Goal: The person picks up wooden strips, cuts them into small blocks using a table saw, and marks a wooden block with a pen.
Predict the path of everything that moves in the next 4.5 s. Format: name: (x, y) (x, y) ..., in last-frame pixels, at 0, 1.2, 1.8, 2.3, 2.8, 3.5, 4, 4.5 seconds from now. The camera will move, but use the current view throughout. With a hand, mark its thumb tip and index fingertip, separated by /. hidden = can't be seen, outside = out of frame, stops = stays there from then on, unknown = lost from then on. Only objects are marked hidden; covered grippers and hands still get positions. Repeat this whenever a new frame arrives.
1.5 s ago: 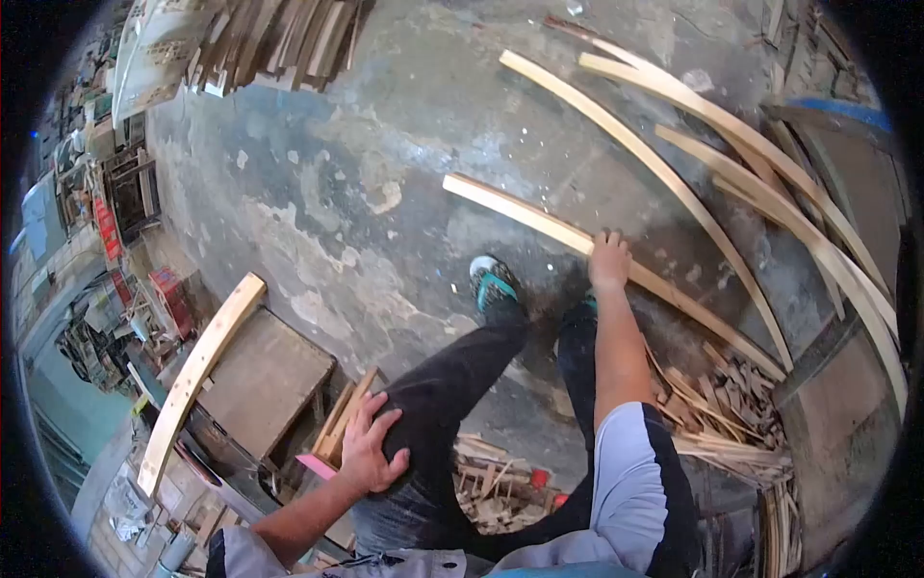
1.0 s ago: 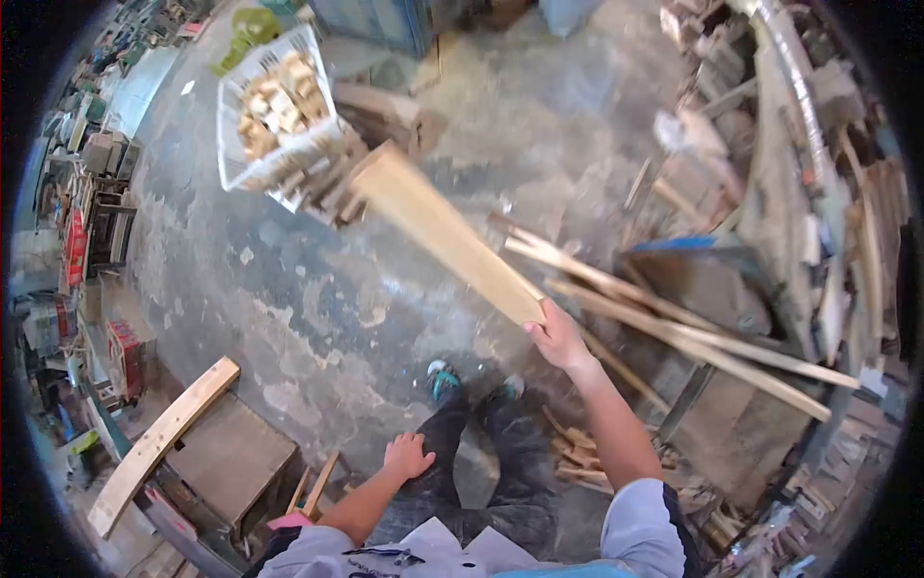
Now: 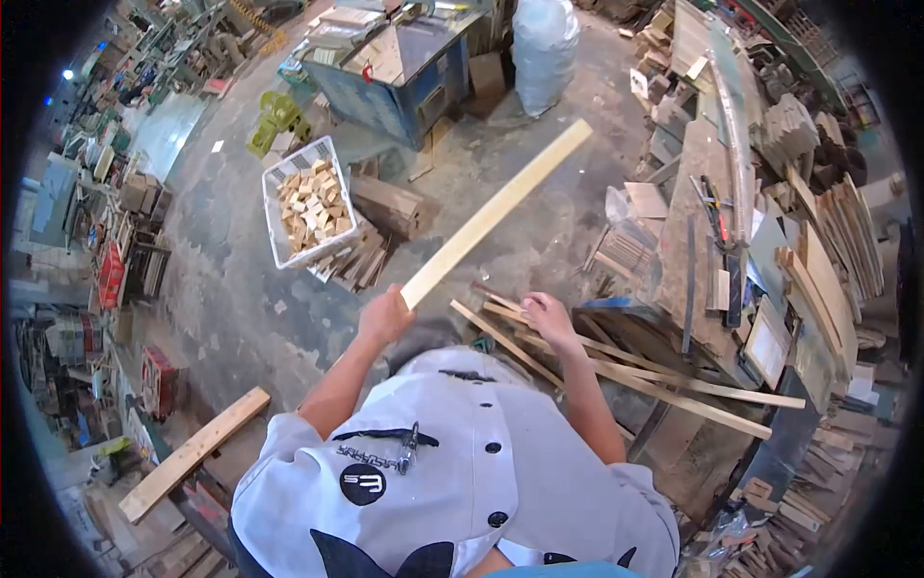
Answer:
long curved wooden strip: (440, 264) (311, 162) (364, 137) (387, 175) (420, 178) (407, 162) (454, 107) (475, 75)
left hand: (413, 313)/(402, 295) (389, 166)/(386, 169) (476, 126)/(472, 127) (486, 151)/(480, 152) (489, 151)/(474, 160) (491, 138)/(488, 145) (483, 122)/(469, 130) (469, 140)/(459, 144)
right hand: (525, 301)/(522, 301) (450, 65)/(448, 69) (440, 74)/(436, 79) (443, 98)/(441, 103) (449, 99)/(447, 105) (457, 94)/(455, 101) outside/(428, 17) outside

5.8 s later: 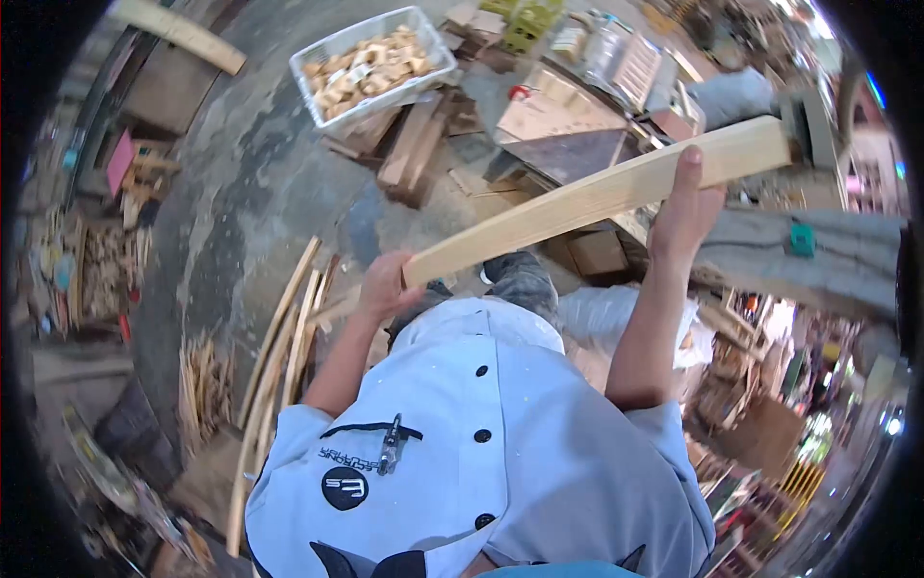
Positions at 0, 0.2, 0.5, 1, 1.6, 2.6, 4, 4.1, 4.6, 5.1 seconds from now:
long curved wooden strip: (484, 243) (475, 253) (431, 215) (418, 178) (421, 195) (425, 202) (509, 153) (521, 147) (544, 134) (532, 138)
left hand: (421, 283)/(412, 260) (422, 296)/(414, 277) (377, 278)/(362, 259) (373, 248)/(358, 236) (384, 246)/(370, 231) (389, 250)/(372, 237) (425, 191)/(409, 170) (443, 181)/(436, 150) (581, 149)/(599, 135) (583, 149)/(599, 134)
right hand: (690, 140)/(695, 140) (694, 181)/(680, 175) (568, 153)/(579, 146) (555, 151)/(565, 145) (530, 181)/(527, 168) (579, 155)/(578, 152) (604, 141)/(614, 147) (606, 140)/(616, 146) (603, 141)/(614, 148) (682, 234)/(681, 236)

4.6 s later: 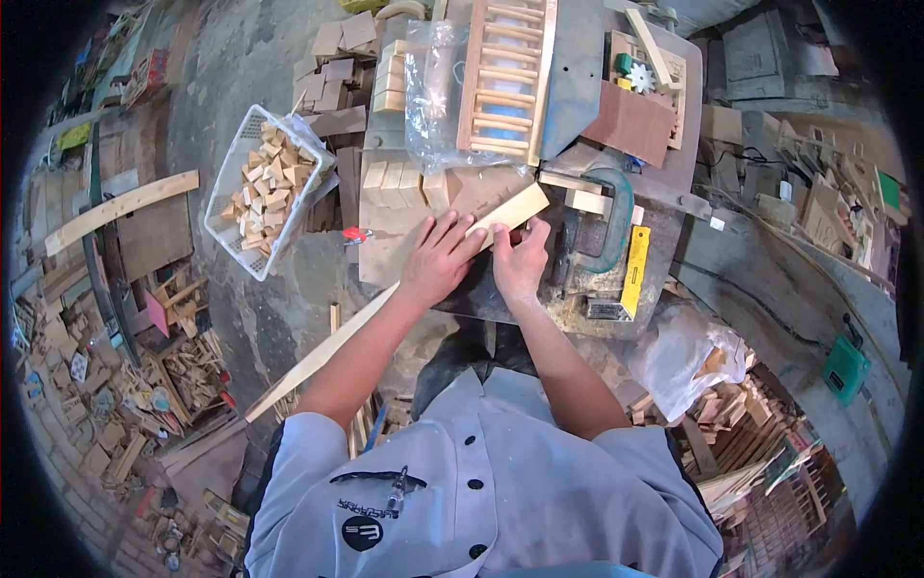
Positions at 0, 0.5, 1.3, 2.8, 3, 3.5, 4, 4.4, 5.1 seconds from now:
long curved wooden strip: (393, 296) (388, 300) hidden hidden (371, 303) (426, 273) (407, 323) (400, 423) (382, 342)
small wooden offcut: hidden hidden hidden (548, 176) (544, 188) (690, 375) hidden hidden hidden
right hand: (498, 227)/(526, 218) (663, 305)/(666, 300) (669, 274)/(659, 278) (594, 258)/(609, 245) (518, 200)/(555, 182) (688, 365)/(696, 363) (528, 309)/(556, 255) (428, 464)/(428, 433) (510, 240)/(516, 241)

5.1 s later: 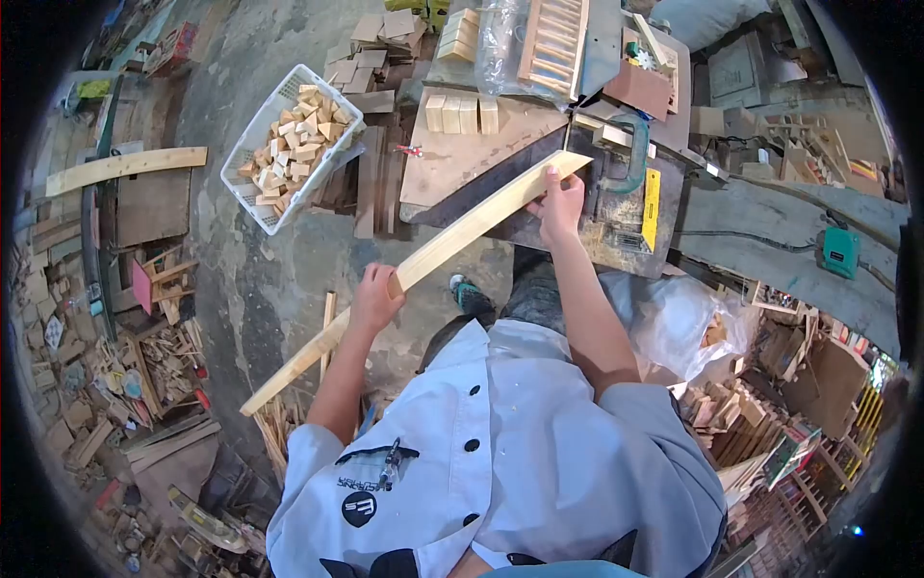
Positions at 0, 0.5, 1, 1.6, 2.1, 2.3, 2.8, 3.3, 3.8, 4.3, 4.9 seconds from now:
long curved wooden strip: (416, 267) (419, 227) (419, 230) (424, 224) (432, 219) (427, 218) (438, 210) (438, 194) (442, 172) (443, 155) (431, 207)
triangular wooden block: hidden hidden hidden hidden hidden hidden hidden hidden hidden (590, 81) (579, 127)
left hand: (402, 294)/(393, 270) (406, 252)/(400, 228) (409, 257)/(401, 235) (411, 253)/(404, 231) (427, 239)/(421, 211) (499, 204)/(510, 170) (510, 178)/(526, 156) (512, 164)/(529, 139) (517, 142)/(534, 117) (518, 127)/(537, 103) (510, 173)/(528, 149)
right hand: (551, 166)/(552, 174) (553, 146)/(557, 158) (556, 149)/(560, 162) (555, 144)/(559, 158) (560, 139)/(567, 154) (559, 139)/(565, 154) (605, 149)/(592, 134) (607, 132)/(593, 121) (613, 119)/(596, 100) (613, 102)/(597, 87) (591, 136)/(587, 121)

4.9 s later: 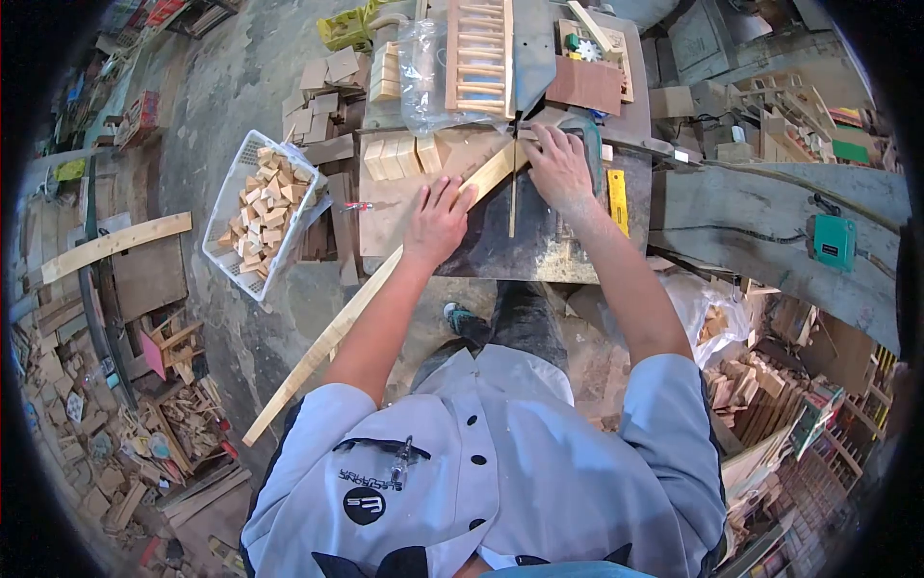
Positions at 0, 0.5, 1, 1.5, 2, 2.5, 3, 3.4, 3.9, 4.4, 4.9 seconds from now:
long curved wooden strip: (387, 267) (398, 275) (456, 308) (399, 322) (376, 291) (387, 277) (398, 266) (412, 251) (402, 249) (392, 262) (389, 253)
triangular wooden block: (525, 149) (508, 251) stops
left hand: (460, 215)/(473, 187) (468, 232)/(470, 202) (420, 323)/(434, 324) (387, 361)/(373, 341) (364, 318)/(363, 303) (369, 303)/(368, 295) (369, 299)/(368, 298) (374, 294)/(358, 280) (456, 219)/(470, 192) (459, 217)/(469, 186) (459, 204)/(470, 173)
right hand: (536, 159)/(530, 144) (490, 210)/(506, 189) (502, 230)/(522, 205) (494, 173)/(522, 186) (490, 179)/(504, 190) (500, 171)/(514, 185) (501, 170)/(517, 181) (499, 174)/(516, 186) (507, 174)/(522, 182) (553, 160)/(540, 145) (552, 146)/(542, 134)

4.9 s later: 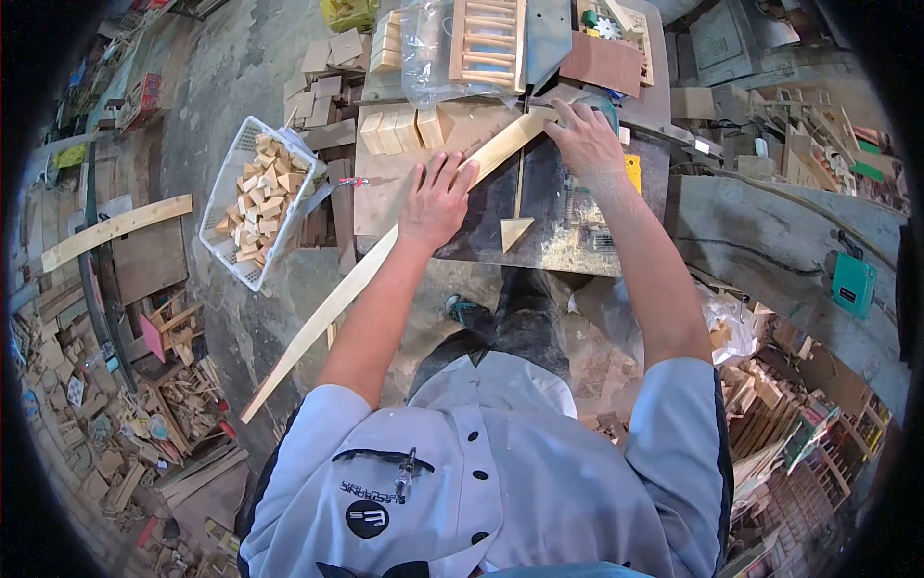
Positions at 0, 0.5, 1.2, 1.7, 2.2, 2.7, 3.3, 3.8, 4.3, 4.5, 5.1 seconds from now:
long curved wooden strip: (384, 247) (384, 239) (381, 242) (377, 275) (372, 283) (371, 284) (370, 285) (382, 273) (384, 269) (387, 263) (382, 269)
triangular wooden block: hidden hidden (539, 113) (526, 185) (513, 230) (505, 236) (503, 248) (552, 233) (589, 266) (592, 247) hidden
left hand: (461, 196)/(474, 164) (462, 187)/(475, 153) (461, 185)/(474, 152) (460, 214)/(472, 185) (461, 217)/(472, 185) (461, 217)/(471, 189) (461, 216)/(471, 188) (463, 218)/(473, 185) (463, 219)/(474, 184) (461, 218)/(472, 184) (466, 217)/(465, 181)
right hand: (563, 138)/(552, 124) (564, 128)/(555, 118) (569, 132)/(553, 119) (538, 186)/(535, 172) (525, 253)/(509, 230) (527, 270)/(514, 245) (519, 258)/(514, 227) (580, 229)/(558, 208) (620, 269)/(590, 233) (605, 264)/(602, 225) (720, 316)/(713, 299)

